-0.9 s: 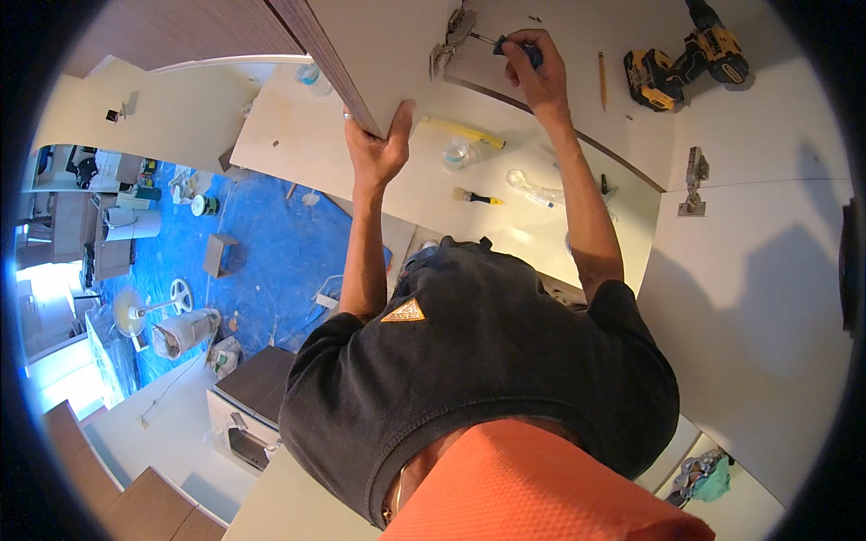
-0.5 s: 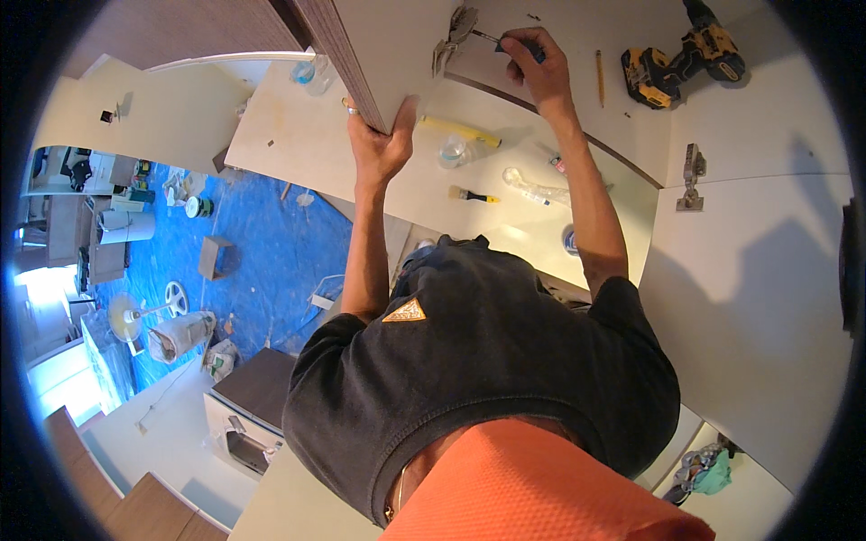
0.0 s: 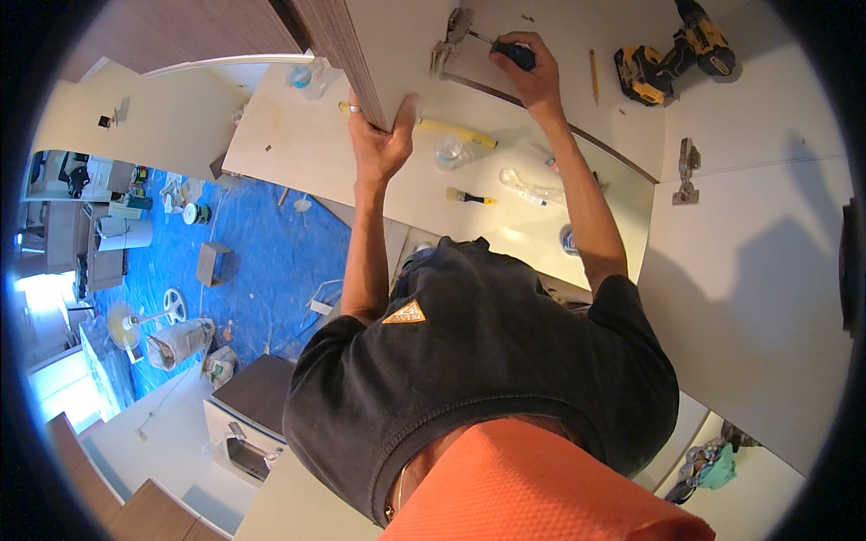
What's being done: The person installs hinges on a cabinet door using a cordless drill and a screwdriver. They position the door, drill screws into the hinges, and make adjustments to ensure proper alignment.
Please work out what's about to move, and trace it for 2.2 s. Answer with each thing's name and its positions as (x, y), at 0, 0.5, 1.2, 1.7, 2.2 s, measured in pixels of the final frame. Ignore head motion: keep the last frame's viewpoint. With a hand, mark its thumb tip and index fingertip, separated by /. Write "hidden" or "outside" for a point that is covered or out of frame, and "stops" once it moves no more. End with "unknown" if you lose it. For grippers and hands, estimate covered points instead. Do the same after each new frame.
wood-grain cabinet door with white inner face: (379, 47) (388, 58) outside outside (457, 32)
black-handled screwdriver: (506, 50) (513, 41) hidden hidden (544, 56)
left hand: (411, 102)/(390, 82) (414, 107)/(398, 82) (430, 119)/(410, 71) (429, 121)/(411, 75) (425, 112)/(405, 80)
right hand: (499, 49)/(504, 39) (509, 40)/(521, 33) (538, 47)/(543, 38) (532, 55)/(540, 33) (517, 52)/(527, 45)

